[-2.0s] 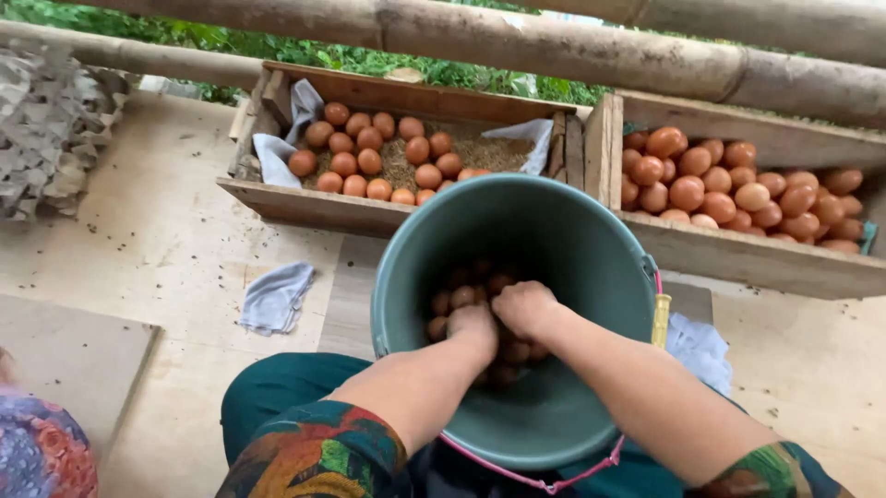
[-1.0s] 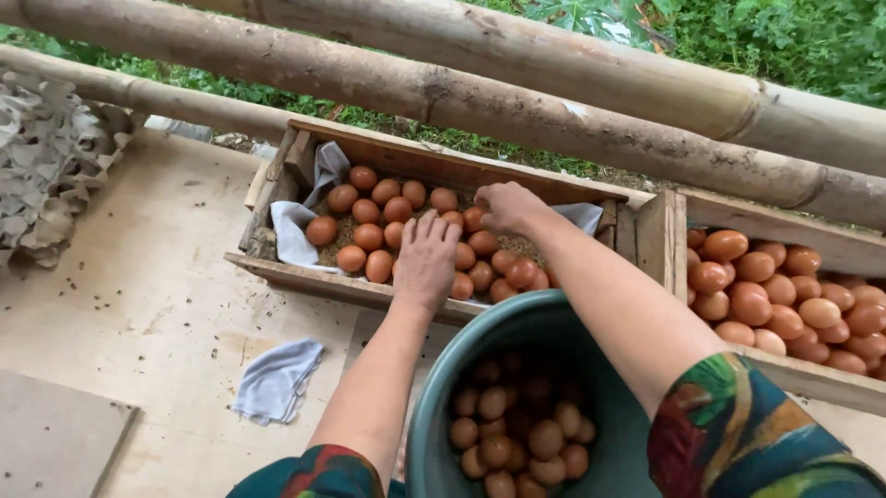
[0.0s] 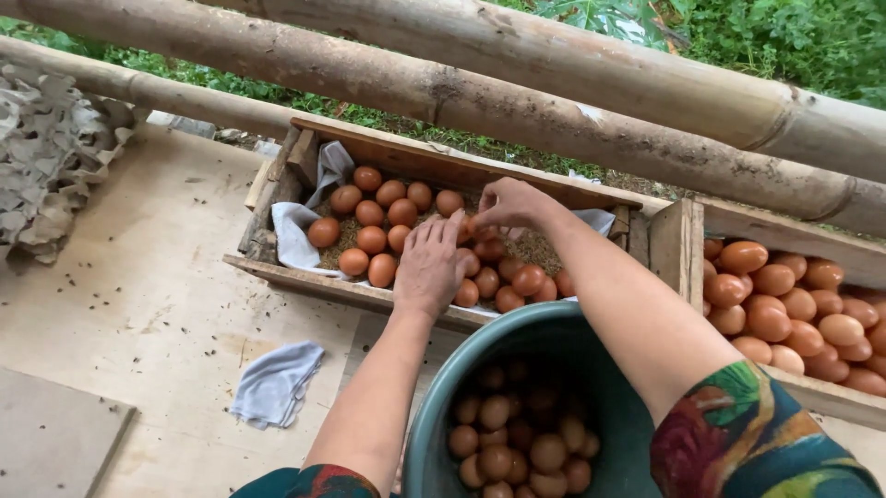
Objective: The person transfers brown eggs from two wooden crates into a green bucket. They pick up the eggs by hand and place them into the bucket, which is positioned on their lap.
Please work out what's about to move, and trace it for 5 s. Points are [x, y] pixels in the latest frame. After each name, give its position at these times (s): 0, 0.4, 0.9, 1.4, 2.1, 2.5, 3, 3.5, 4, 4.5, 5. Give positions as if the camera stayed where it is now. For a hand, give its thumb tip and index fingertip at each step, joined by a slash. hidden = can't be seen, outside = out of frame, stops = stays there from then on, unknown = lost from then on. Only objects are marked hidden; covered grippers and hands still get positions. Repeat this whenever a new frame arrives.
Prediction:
brown egg: [471, 228] [459, 238] [449, 234] [448, 233] [429, 229] [381, 282] [571, 468] hidden hidden hidden hidden
brown egg: [490, 248] [490, 248] [490, 248] [472, 229] [593, 244] [610, 250] [639, 440] hidden hidden hidden hidden
left hand: [469, 261]/[458, 213] [466, 258]/[453, 220] [455, 254]/[441, 218] [457, 250]/[439, 216] [448, 235]/[424, 206] [406, 286]/[381, 251] outside/[574, 463] outside [527, 460]/[500, 447] [508, 461]/[503, 459] [492, 319]/[494, 316]
right hand: [471, 230]/[483, 220] [464, 224]/[477, 223] [465, 244]/[471, 219] [460, 245]/[471, 214] [577, 215]/[565, 214] [604, 214]/[594, 224] [632, 476]/[602, 409] outside/[539, 482] [542, 497]/[540, 491] [526, 497]/outside [550, 384]/[541, 382]

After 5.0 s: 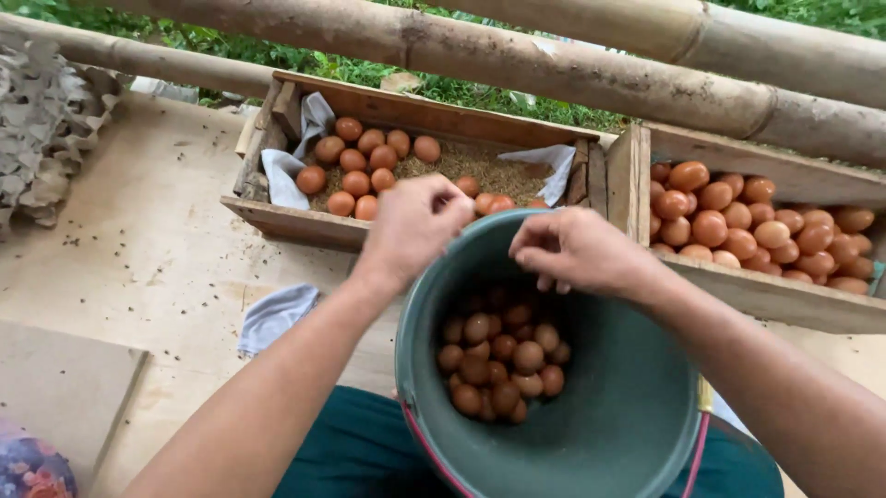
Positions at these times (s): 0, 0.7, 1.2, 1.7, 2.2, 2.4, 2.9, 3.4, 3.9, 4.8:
brown egg: [467, 187] [454, 188] [451, 169] [437, 174] [426, 171] [422, 171] [419, 180] [363, 169] hidden hidden
brown egg: hidden [472, 189] [472, 189] [472, 189] [484, 197] [492, 186] [492, 162] [573, 285] [547, 330] hidden
left hand: [468, 204]/[470, 207] [432, 187]/[433, 178] [450, 197]/[434, 147] [442, 192]/[430, 160] [433, 186]/[431, 155] [435, 181]/[429, 158] [439, 178]/[418, 174] [359, 171]/[362, 160] [529, 359]/[530, 327] [495, 330]/[487, 326]
right hand: [520, 260]/[513, 262] [450, 195]/[445, 182] [442, 149]/[450, 162] [447, 151]/[454, 174] [475, 205]/[480, 200] [478, 185]/[484, 187] [477, 149]/[474, 162] [568, 312]/[551, 273] [542, 340]/[536, 314] [516, 334]/[511, 310]

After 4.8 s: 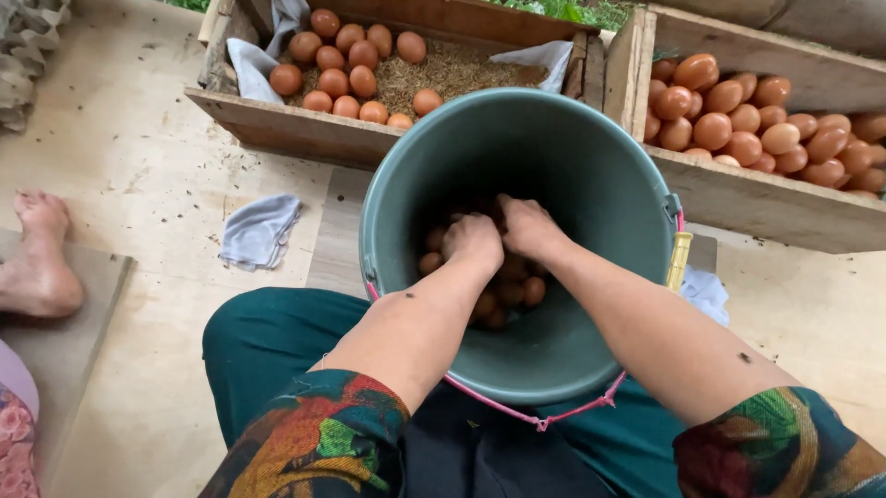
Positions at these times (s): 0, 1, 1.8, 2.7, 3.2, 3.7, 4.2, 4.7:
brown egg: [428, 102] [428, 102] [431, 100] [420, 77] [414, 73] [396, 83] [472, 135] hidden
brown egg: [472, 91] [472, 91] [472, 91] [472, 91] [467, 49] [552, 24] [538, 211] hidden
left hand: [478, 233]/[471, 231] [507, 242]/[498, 243] [416, 85]/[414, 69] [423, 79]/[404, 53] [411, 77]/[413, 37] [411, 56]/[409, 59] [506, 108]/[507, 113] [468, 225]/[470, 209]
right hand: [498, 232]/[496, 212] [497, 220]/[486, 220] [448, 92]/[435, 80] [448, 81]/[468, 81] [460, 43]/[456, 51] outside/[527, 23] [522, 236]/[514, 208] [522, 242]/[527, 218]

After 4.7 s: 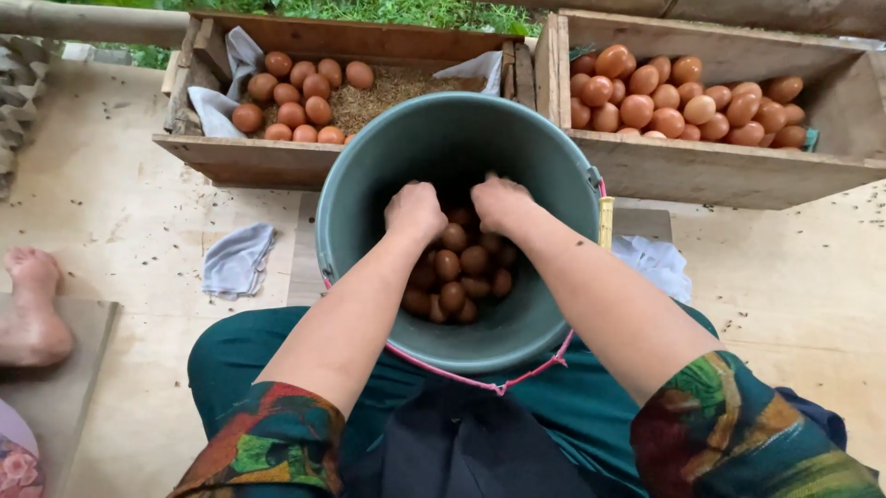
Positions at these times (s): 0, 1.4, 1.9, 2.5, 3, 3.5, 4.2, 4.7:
brown egg: [399, 128] [399, 128] [399, 128] [399, 128] [399, 128] [377, 98] [362, 94] [299, 85]
brown egg: [424, 99] [424, 99] [424, 99] [424, 99] [424, 99] [424, 99] [426, 93] [463, 96]
left hand: [426, 215]/[428, 202] [448, 207]/[451, 213] [318, 25]/[322, 4] [375, 109]/[371, 102] [378, 113]/[371, 97] [388, 106]/[371, 76] [369, 104]/[356, 67] [313, 84]/[283, 63]
right hand: [484, 229]/[486, 207] [488, 216]/[482, 220] [411, 43]/[426, 55] [397, 131]/[389, 119] [416, 140]/[413, 124] [361, 66]/[376, 76] [427, 117]/[431, 107] [467, 127]/[459, 101]

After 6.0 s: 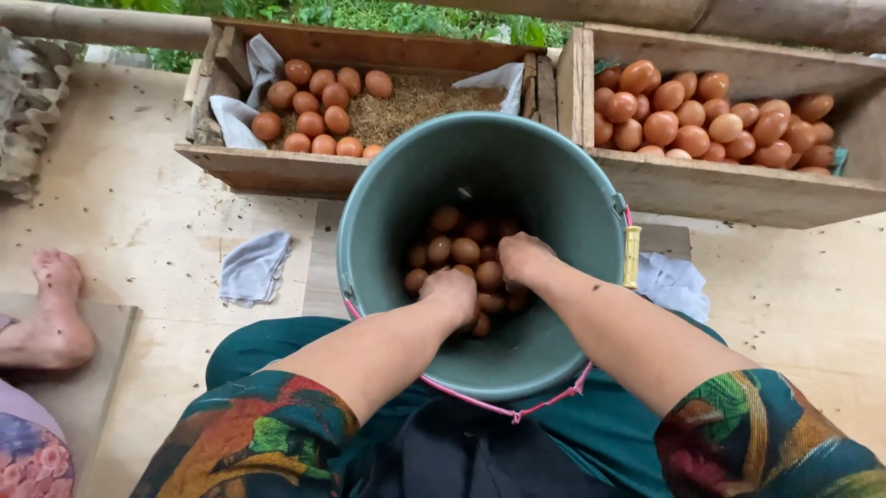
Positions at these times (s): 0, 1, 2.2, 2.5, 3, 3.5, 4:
left hand: [468, 293]/[461, 290] [504, 299]/[508, 310] [350, 119]/[352, 100] [362, 121]/[358, 118] [364, 130]/[362, 132] [359, 128]/[366, 132] [356, 127]/[360, 129]
right hand: [511, 283]/[510, 271] [497, 231]/[500, 234] [396, 74]/[394, 70] [382, 92]/[357, 78] [388, 90]/[388, 83] [393, 128]/[398, 124] [383, 153]/[385, 143]

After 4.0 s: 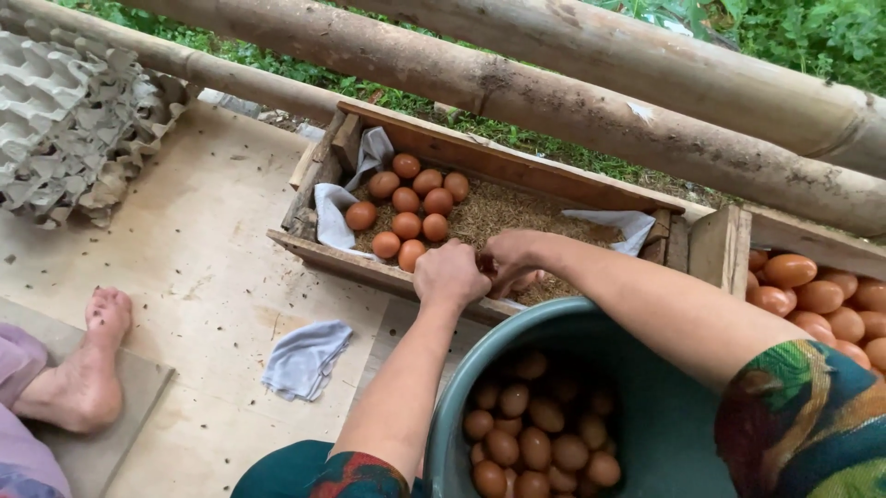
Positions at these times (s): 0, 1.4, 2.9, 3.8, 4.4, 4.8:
brown egg: [515, 278] [611, 458] hidden hidden hidden hidden
left hand: [474, 273]/[472, 267] [556, 355]/[564, 314] [539, 497]/[527, 494] outside/[692, 496] [518, 298]/[503, 303] [506, 288]/[500, 295]
right hand: [490, 298]/[490, 280] outside/[602, 459] [567, 454]/[575, 424] [596, 436]/[598, 427] [548, 288]/[545, 284] [558, 311]/[526, 312]

